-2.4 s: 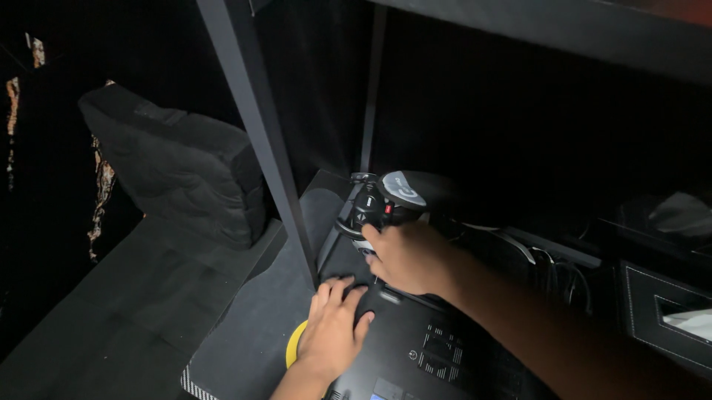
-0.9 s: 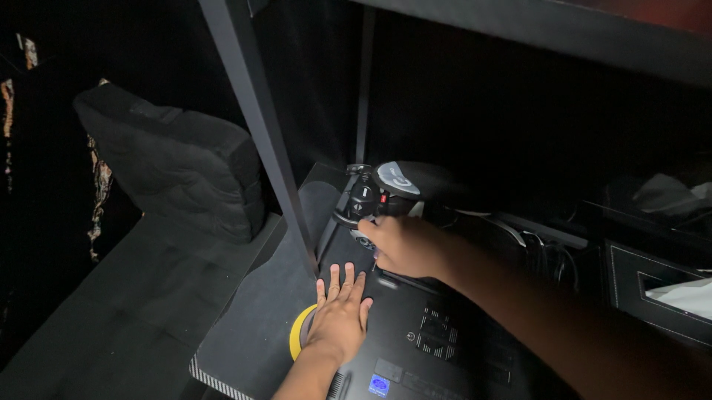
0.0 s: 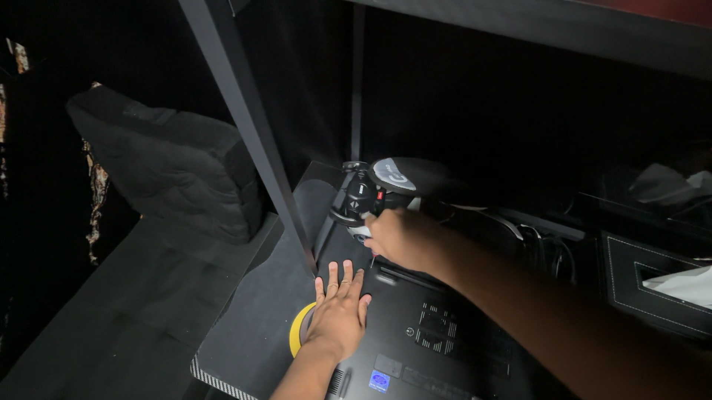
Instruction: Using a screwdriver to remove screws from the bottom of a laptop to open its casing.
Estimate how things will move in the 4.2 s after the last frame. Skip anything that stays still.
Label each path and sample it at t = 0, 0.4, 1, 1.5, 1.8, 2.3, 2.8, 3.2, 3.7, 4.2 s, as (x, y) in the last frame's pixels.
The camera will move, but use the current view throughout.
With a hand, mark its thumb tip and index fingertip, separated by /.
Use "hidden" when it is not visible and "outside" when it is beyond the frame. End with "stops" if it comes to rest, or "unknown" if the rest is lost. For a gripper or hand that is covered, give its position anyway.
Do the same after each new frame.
small screwdriver with purple handle and red collar: (373, 253) (373, 255) (374, 257) (371, 254) (374, 257) (371, 258) (368, 258) (365, 259) (379, 258) (390, 299)
left hand: (366, 298)/(358, 272) (365, 296)/(357, 271) (365, 297)/(358, 271) (366, 297)/(358, 271) (367, 298)/(359, 272) (365, 297)/(357, 271) (362, 296)/(355, 270) (360, 298)/(353, 272) (305, 327)/(309, 311) (326, 326)/(329, 310)
right hand: (369, 246)/(374, 225) (367, 245)/(375, 228) (367, 242)/(384, 236) (370, 254)/(370, 226) (372, 258)/(374, 236) (363, 246)/(376, 245) (367, 259)/(356, 233) (362, 257)/(363, 236) (376, 262)/(392, 251) (392, 302)/(398, 292)

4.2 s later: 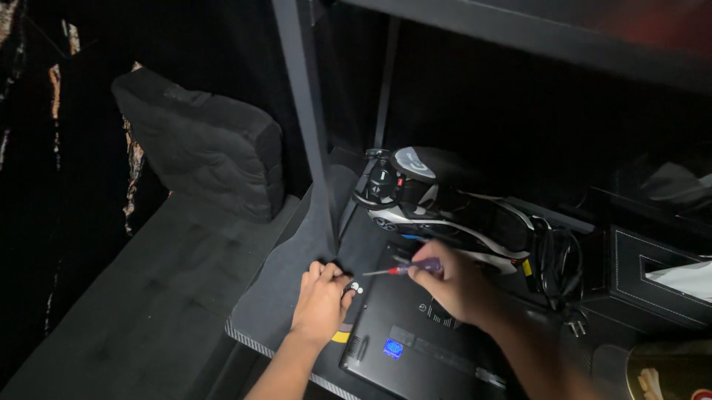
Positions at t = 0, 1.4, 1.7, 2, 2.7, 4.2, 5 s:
small screwdriver with purple handle and red collar: (409, 269) (424, 291) (427, 293) (427, 294) (447, 295) (530, 348) (564, 364)
left hand: (349, 294)/(351, 280) (350, 282)/(356, 272) (351, 286)/(350, 268) (354, 288)/(349, 269) (375, 289)/(368, 274) (426, 367)/(429, 329) (435, 367)/(432, 325)
right hand: (411, 272)/(417, 264) (431, 298)/(436, 290) (434, 300)/(440, 296) (438, 303)/(442, 294) (460, 307)/(460, 299) (529, 358)/(537, 343) (562, 375)/(568, 358)

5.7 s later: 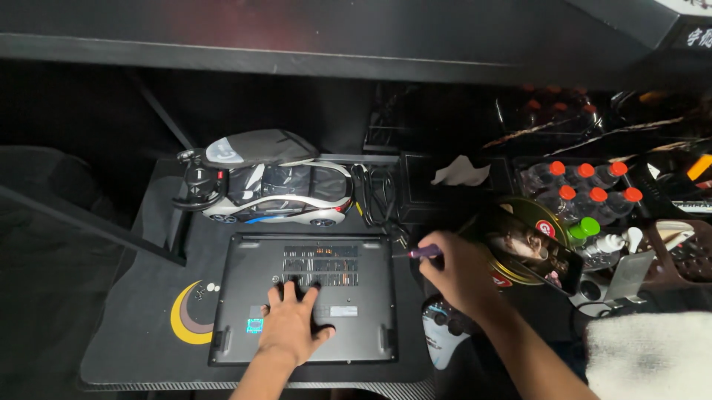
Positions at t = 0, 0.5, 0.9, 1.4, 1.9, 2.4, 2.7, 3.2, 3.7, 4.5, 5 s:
small screwdriver with purple handle and red collar: (419, 253) (417, 236) (383, 240) (341, 236) (268, 271) (213, 301) (214, 301) (213, 304) (213, 302) (216, 297) (276, 280)
left hand: (330, 337)/(315, 290) (330, 332)/(316, 289) (317, 322)/(305, 289) (282, 335)/(269, 300) (251, 350)/(234, 321) (240, 367)/(218, 332) (242, 367)/(219, 332) (243, 366)/(219, 331) (242, 365)/(220, 330) (244, 365)/(221, 330) (229, 337)/(216, 321)
right hand: (419, 263)/(423, 249) (419, 242)/(420, 229) (389, 248)/(387, 236) (347, 242)/(343, 229) (274, 278)/(267, 263) (221, 304)/(215, 293) (222, 305)/(216, 294) (220, 306)/(214, 295) (221, 307)/(214, 296) (222, 303)/(217, 291) (285, 279)/(278, 272)

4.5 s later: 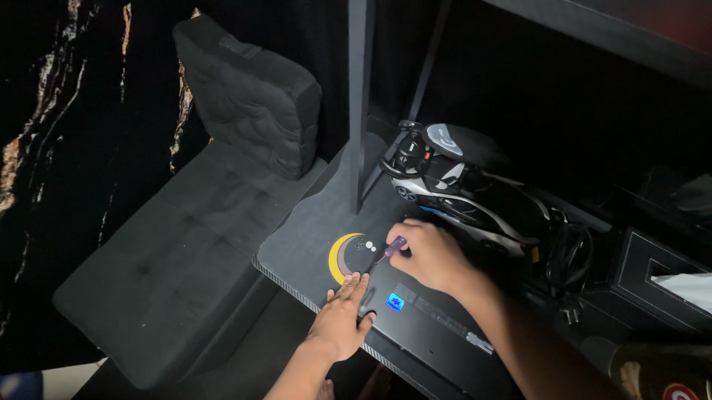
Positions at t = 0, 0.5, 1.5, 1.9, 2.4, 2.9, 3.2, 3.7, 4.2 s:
small screwdriver with purple handle and red collar: (390, 250) (442, 265) (474, 275) (487, 281) (541, 320) (530, 326) (527, 325) (516, 314) (500, 303)
left hand: (371, 316)/(362, 275) (383, 288)/(374, 268) (418, 289)/(419, 276) (434, 291)/(436, 283) (431, 322)/(434, 282) (423, 335)/(427, 287) stops
right hand: (393, 257)/(393, 246) (452, 269)/(446, 259) (489, 282)/(480, 271) (501, 288)/(493, 279) (547, 330)/(545, 314) (535, 341)/(532, 320) (529, 339)/(526, 320) (508, 315)/(522, 312) (492, 310)/(511, 312)

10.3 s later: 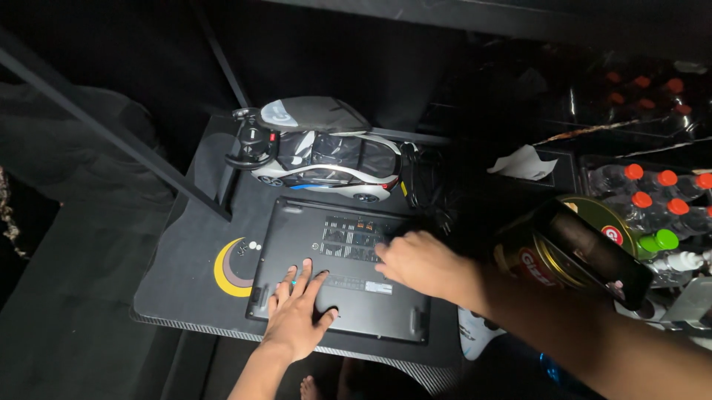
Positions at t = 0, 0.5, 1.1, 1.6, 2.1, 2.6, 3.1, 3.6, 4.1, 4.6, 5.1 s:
small screwdriver with purple handle and red collar: hidden hidden (385, 260) (388, 266) (390, 271) (388, 275) (386, 279) (388, 272) (391, 265) (384, 271) (389, 272)
left hand: (334, 314)/(323, 272) (336, 313)/(324, 274) (336, 313)/(324, 272) (337, 311)/(324, 271) (318, 297)/(305, 262) (346, 298)/(347, 279) (377, 289)/(373, 266) (386, 279)/(390, 264) (389, 277)/(392, 257) (393, 280)/(395, 265) (392, 280)/(394, 273)
right hand: (381, 273)/(382, 255) (385, 267)/(397, 256) (385, 277)/(388, 261) (387, 262)/(404, 258) (389, 274)/(393, 250) (391, 278)/(394, 260) (395, 284)/(391, 264) (382, 279)/(382, 251) (383, 268)/(398, 256) (384, 277)/(388, 259) (391, 276)/(397, 261)

